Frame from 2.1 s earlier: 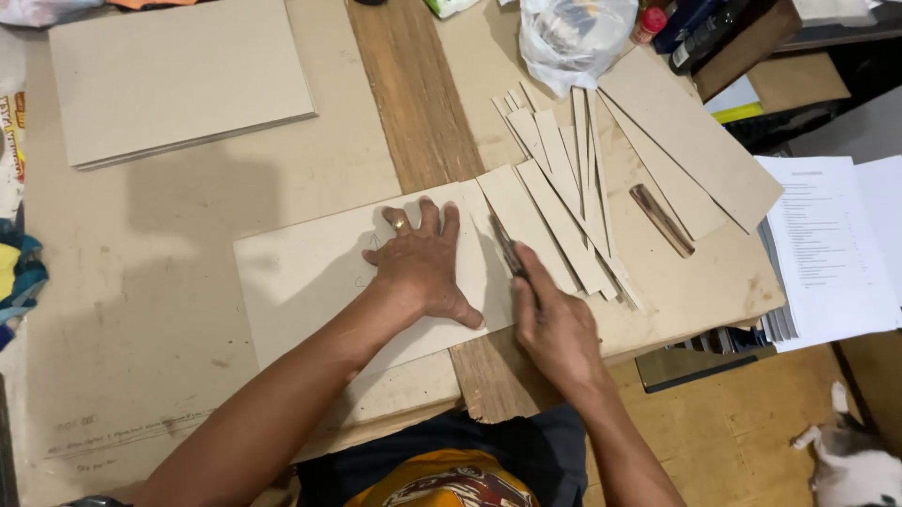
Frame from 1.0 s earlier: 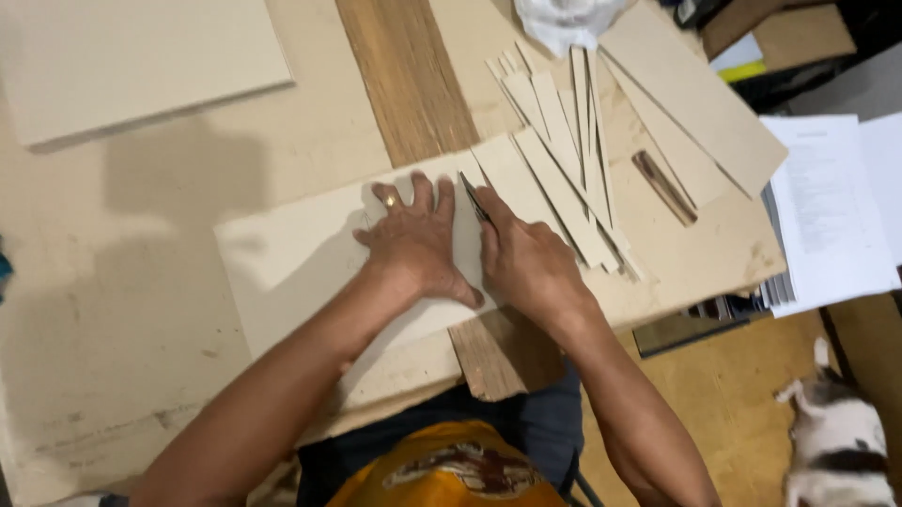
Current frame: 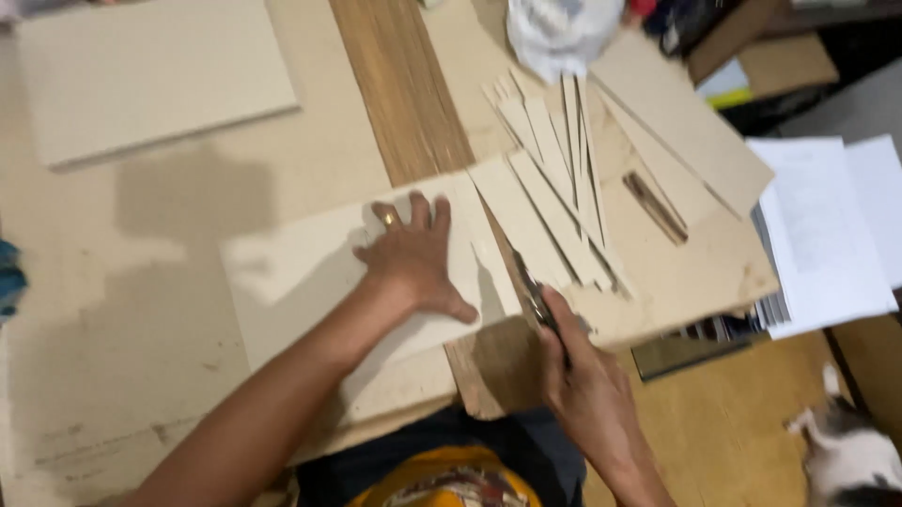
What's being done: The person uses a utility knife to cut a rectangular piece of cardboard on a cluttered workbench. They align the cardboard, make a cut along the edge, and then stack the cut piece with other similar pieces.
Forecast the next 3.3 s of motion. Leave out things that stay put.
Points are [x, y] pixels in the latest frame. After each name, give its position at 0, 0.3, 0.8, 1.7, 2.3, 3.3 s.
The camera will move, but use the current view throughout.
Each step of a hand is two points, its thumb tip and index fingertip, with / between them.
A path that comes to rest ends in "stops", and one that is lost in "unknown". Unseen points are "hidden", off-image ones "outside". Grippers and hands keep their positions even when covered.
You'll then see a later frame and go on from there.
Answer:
utility knife: [536, 299] [474, 202] [461, 195] [500, 316] [507, 310] [584, 222]
pile of cardboard strips: [550, 183] [550, 183] [550, 183] [550, 183] [550, 183] [599, 169]
left hand: [477, 323]/[440, 195] [465, 324]/[438, 207] [465, 326]/[439, 208] [475, 334]/[445, 202] [470, 337]/[445, 208] [466, 334]/[442, 215]
right hand: [540, 340]/[545, 288] [486, 235]/[481, 199] [469, 218]/[466, 189] [508, 359]/[511, 308] [531, 344]/[530, 298] [584, 249]/[587, 217]

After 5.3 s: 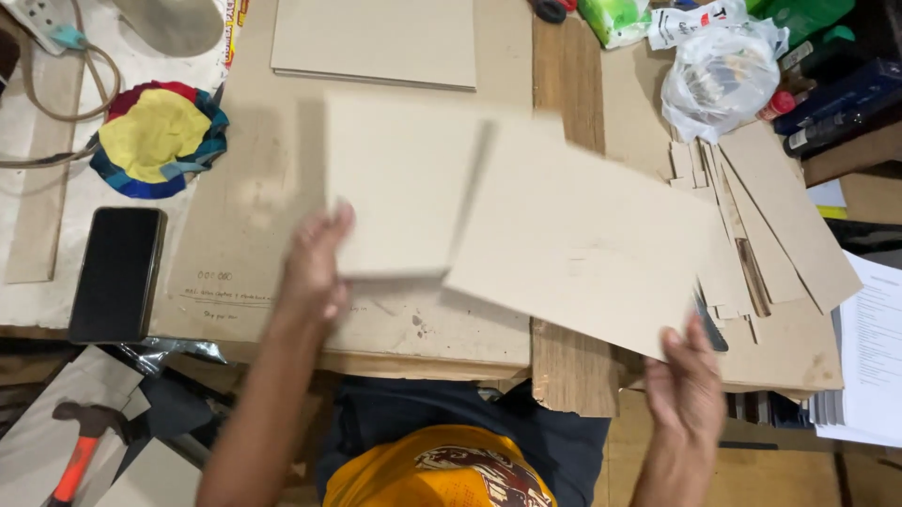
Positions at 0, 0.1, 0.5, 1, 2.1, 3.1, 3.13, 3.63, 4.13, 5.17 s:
cardboard sheet marked SAMPLE E-4: [581, 239] [633, 244] [615, 272] [479, 303] [464, 354] [442, 382] [435, 390] [442, 440] [458, 360] [499, 266]
plain cardboard sheet: [409, 186] [420, 118] [403, 65] stops
plain cardboard sheet: [152, 482] [152, 482] [152, 482] [152, 482] outside outside outside outside [103, 309] [379, 233]
hammer with orange and black handle: [80, 453] [80, 453] [80, 453] [64, 463] [82, 464] stops
left hand: [344, 224]/[347, 207] [310, 186]/[310, 148] [247, 131]/[237, 122] [81, 484]/[81, 485] [186, 459]/[139, 455] [155, 464]/[126, 470] [150, 464]/[125, 471] [54, 437]/[49, 478] [512, 177]/[593, 99] [333, 172]/[329, 144]
right hand: [663, 338]/[687, 306] [695, 355]/[724, 324] [692, 374]/[710, 331] [617, 340]/[627, 279] [608, 359]/[615, 306] [612, 353]/[610, 278] [606, 359]/[603, 280] [598, 403]/[596, 366] [565, 342]/[579, 326] [617, 301]/[634, 278]

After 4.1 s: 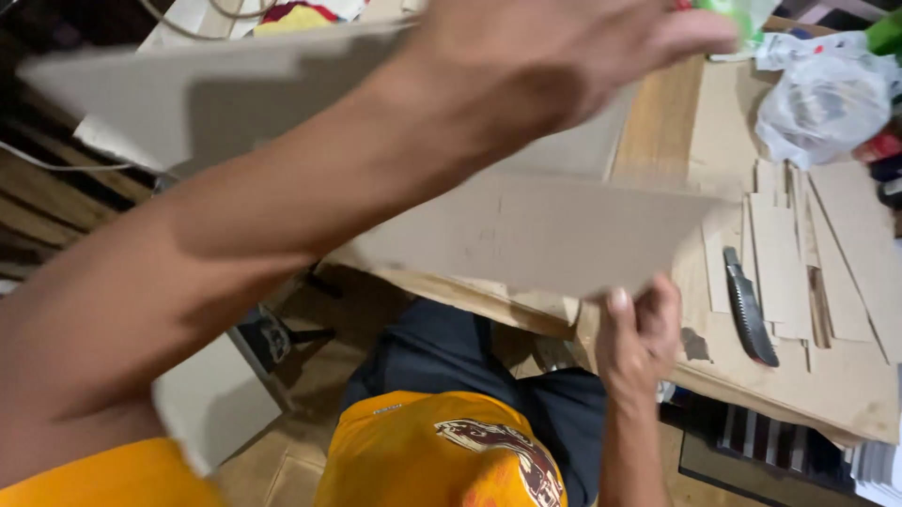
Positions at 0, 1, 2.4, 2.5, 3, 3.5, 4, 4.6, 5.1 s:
cardboard sheet marked SAMPLE E-4: [536, 232] [594, 236] [596, 244] [592, 243] [592, 229] stops
plain cardboard sheet: [515, 26] [515, 26] [522, 19] [526, 14] [522, 19] outside hidden hidden hidden
stack of cardboard sheets: [498, 28] [498, 28] [505, 22] [509, 16] [512, 22] outside [459, 34] [406, 65] [404, 57]
plain cardboard sheet: [268, 106] [463, 163] [496, 169] stops
left hand: [665, 1]/[727, 1] [438, 93]/[439, 72] outside outside outside outside [378, 80]/[372, 44] [323, 86]/[264, 3] outside
right hand: [615, 294]/[631, 284] [674, 269]/[693, 260] [669, 264]/[675, 276] [664, 266]/[668, 296] [630, 248]/[655, 241] [595, 197]/[606, 183] [538, 58]/[565, 23] [481, 117]/[526, 67] [530, 118]/[535, 94]

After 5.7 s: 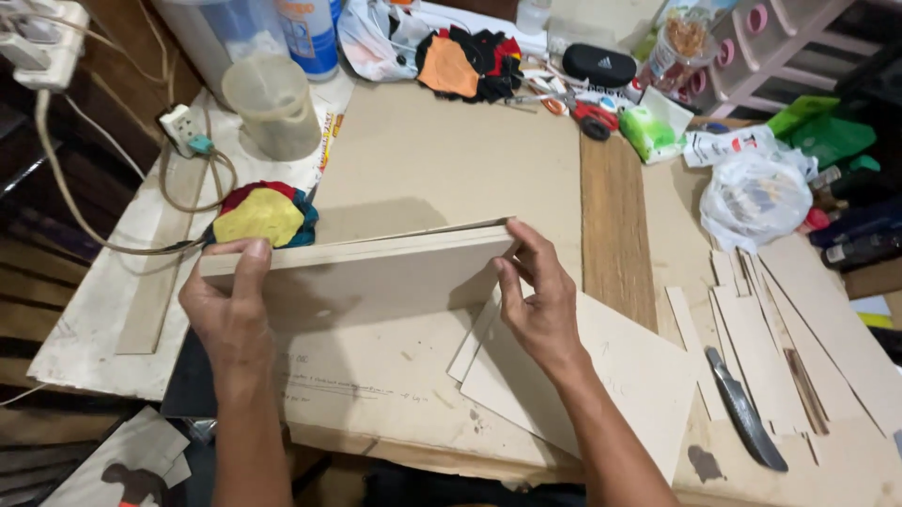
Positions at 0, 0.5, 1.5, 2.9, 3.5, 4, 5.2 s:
stack of cardboard sheets: [369, 275] [413, 179] [425, 179] [418, 172] [419, 183] [434, 182] [435, 184]
left hand: [269, 244]/[264, 241] [294, 107]/[299, 120] [328, 115]/[333, 121] [520, 196]/[516, 169] [522, 200]/[513, 163] [377, 153]/[319, 114] [355, 163]/[322, 122]
right hand: [497, 264]/[518, 223] [523, 176]/[532, 157] [527, 195]/[553, 166] [521, 213]/[532, 192] [528, 217]/[544, 229] stops

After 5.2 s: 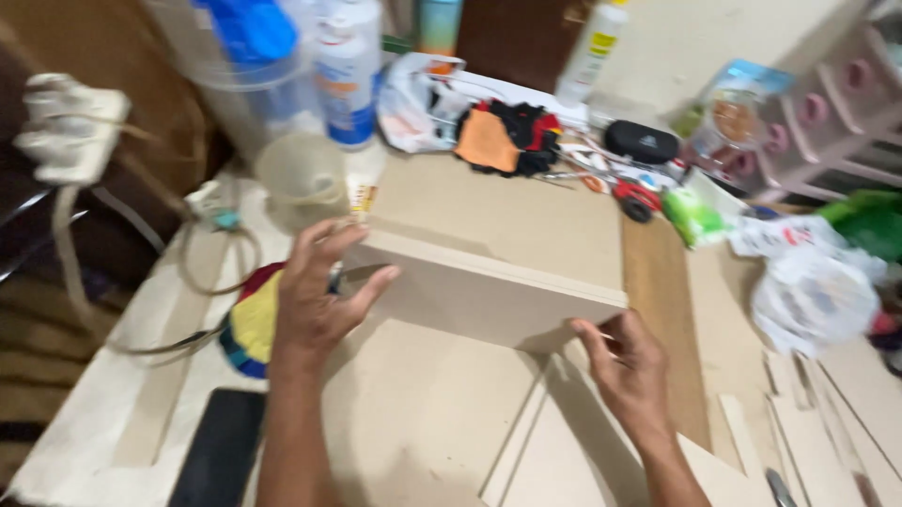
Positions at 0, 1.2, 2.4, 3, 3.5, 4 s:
stack of cardboard sheets: [479, 293] [480, 293] [477, 302] [477, 299] [489, 322] [487, 319]
plain cardboard sheet: hidden hidden [470, 272] [478, 279] [816, 399] [678, 325]
left hand: [394, 271]/[364, 233] [473, 297]/[445, 266] [472, 306]/[443, 266] [469, 307]/[446, 257] [457, 327]/[429, 299] [454, 321]/[429, 292]
right hand: [577, 325]/[602, 346] [604, 329]/[628, 304] [621, 317]/[614, 314] [610, 323]/[607, 294] outside [781, 348]/[826, 340]

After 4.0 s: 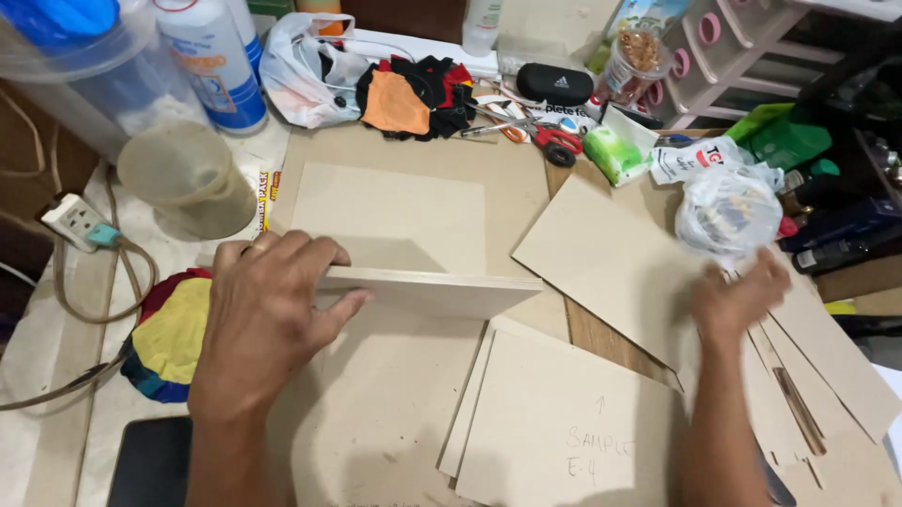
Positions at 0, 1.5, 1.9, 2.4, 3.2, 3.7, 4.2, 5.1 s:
stack of cardboard sheets: [402, 293] [389, 273] [370, 286] [376, 278] [379, 279] [380, 274] [374, 269] [407, 256]
plain cardboard sheet: [613, 261] [604, 259] [588, 246] [571, 233] hidden hidden hidden hidden
left hand: [367, 301]/[332, 276] [384, 295]/[361, 250] [320, 281]/[266, 238] [314, 278]/[270, 234] [325, 280]/[270, 232] [314, 275]/[222, 221] [305, 272]/[225, 234] [308, 266]/[219, 235]
right hand: [705, 265]/[742, 250] [696, 292]/[730, 284] [671, 290]/[708, 279] [638, 257]/[655, 255] [497, 299]/[510, 260] [498, 284]/[513, 242] [506, 279]/[520, 244] [522, 258]/[525, 254]

